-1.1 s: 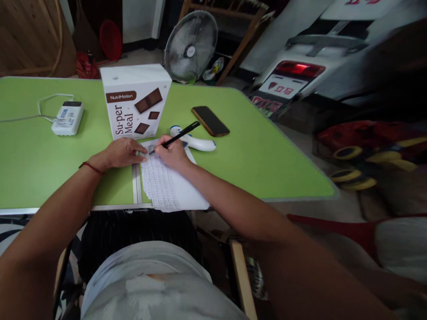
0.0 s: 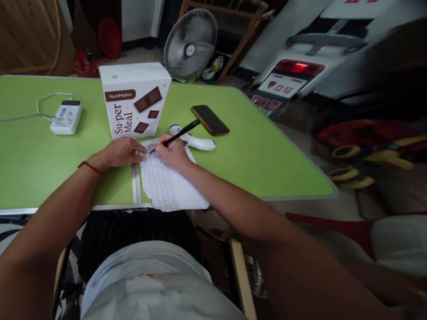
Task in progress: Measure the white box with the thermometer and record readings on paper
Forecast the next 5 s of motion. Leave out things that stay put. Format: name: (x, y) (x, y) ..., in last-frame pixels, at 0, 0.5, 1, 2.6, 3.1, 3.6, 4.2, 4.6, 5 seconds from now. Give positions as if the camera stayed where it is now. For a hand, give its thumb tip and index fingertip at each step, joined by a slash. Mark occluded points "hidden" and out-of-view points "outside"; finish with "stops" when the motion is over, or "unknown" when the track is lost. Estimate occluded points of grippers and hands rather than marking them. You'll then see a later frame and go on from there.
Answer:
white Super Meal box: (135, 102) (135, 102) (135, 102) (137, 101) (145, 114) stops
white and blue infrared thermometer: (193, 141) (193, 141) (193, 141) (204, 99) (172, 133) (163, 128) (153, 127) stops
black pen: (175, 136) (176, 136) (176, 136) (164, 176) stops
left hand: (143, 159)/(146, 154) (143, 159)/(145, 154) (143, 159)/(146, 154) (129, 126)/(112, 110) (136, 132)/(131, 121) (139, 134)/(137, 122) (139, 133)/(133, 122) stops
right hand: (154, 147)/(159, 148) (156, 146)/(161, 148) (155, 146)/(161, 148) (190, 125)/(193, 110) (156, 140)/(159, 138) (149, 135)/(152, 134) (136, 131)/(142, 136) stops

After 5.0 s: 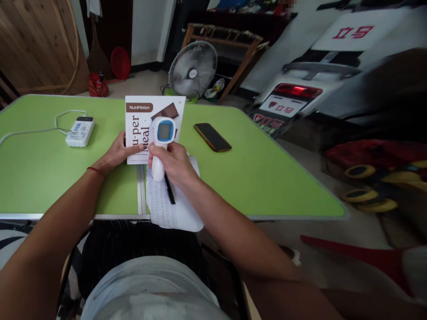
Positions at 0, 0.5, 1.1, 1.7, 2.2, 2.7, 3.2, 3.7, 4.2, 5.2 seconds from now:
white Super Meal box: (153, 129) (152, 129) (146, 125) (143, 122) stops
white and blue infrared thermometer: (161, 144) (161, 144) (186, 163) (182, 157) (194, 156) stops
black pen: (169, 188) (169, 188) (169, 188) (169, 188) (183, 178) (189, 156) (194, 160) (184, 155) stops
left hand: (147, 147)/(141, 136) (146, 147)/(138, 137) (139, 144)/(127, 128) (139, 137)/(114, 108) (158, 182)/(154, 165) (158, 185)/(154, 166) (155, 181)/(153, 163) (154, 180)/(152, 164) (149, 180)/(153, 171) (149, 181)/(152, 171)
right hand: (144, 145)/(150, 150) (144, 145)/(149, 146) (187, 174)/(182, 167) (190, 165)/(182, 150) (169, 168)/(161, 161) (178, 128)/(162, 130) (164, 161)/(165, 161) (163, 163)/(166, 162) stops

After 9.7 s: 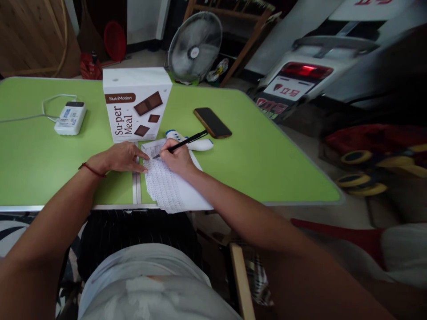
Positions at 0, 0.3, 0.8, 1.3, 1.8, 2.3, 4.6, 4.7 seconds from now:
white and blue infrared thermometer: (191, 143) (191, 143) (191, 143) (191, 143) (191, 143) (191, 143) (184, 126) (199, 103)
black pen: (181, 144) (181, 144) (182, 144) (180, 145) (180, 145) (181, 144) (172, 172) (172, 172)
left hand: (145, 172)/(148, 162) (145, 172)/(147, 161) (145, 172)/(147, 161) (145, 172)/(147, 161) (145, 173)/(148, 163) (145, 173)/(148, 164) (133, 131)/(117, 113) unknown
right hand: (159, 152)/(164, 154) (161, 152)/(166, 154) (161, 152)/(166, 154) (159, 153)/(163, 155) (159, 154)/(163, 156) (160, 153)/(165, 154) (188, 140)/(186, 125) (189, 127)/(193, 109)

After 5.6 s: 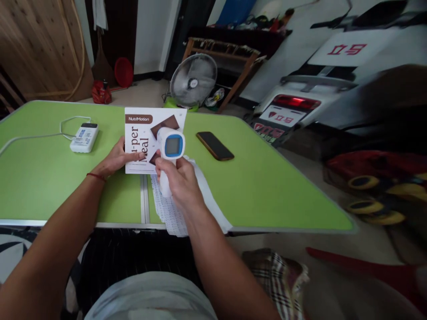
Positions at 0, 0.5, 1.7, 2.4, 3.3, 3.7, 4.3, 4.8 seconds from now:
white Super Meal box: (153, 140) (155, 139) (156, 138) (156, 138) (149, 128) stops
white and blue infrared thermometer: (169, 157) (164, 156) (163, 158) (162, 159) (192, 166) (190, 165) (204, 170) (204, 170)
black pen: (181, 192) (181, 192) (181, 192) (181, 192) (181, 192) (181, 192) (191, 171) (192, 166)
left hand: (147, 157)/(142, 143) (146, 157)/(142, 144) (148, 158)/(145, 143) (144, 159)/(143, 143) (139, 152)/(128, 129) (142, 151)/(132, 128) (148, 154)/(145, 155) (149, 181)/(157, 176)
right hand: (154, 157)/(154, 158) (148, 151)/(151, 161) (147, 154)/(147, 157) (146, 157)/(147, 159) (190, 177)/(189, 168) (196, 173)/(190, 162) (182, 162)/(172, 156) (171, 163)/(167, 166)

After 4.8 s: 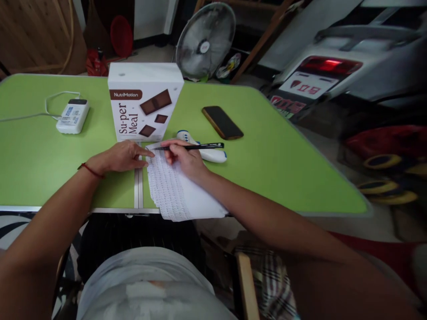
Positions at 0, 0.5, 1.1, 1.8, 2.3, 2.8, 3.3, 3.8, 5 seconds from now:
right hand: (168, 144)/(163, 147) (166, 153)/(170, 154) stops

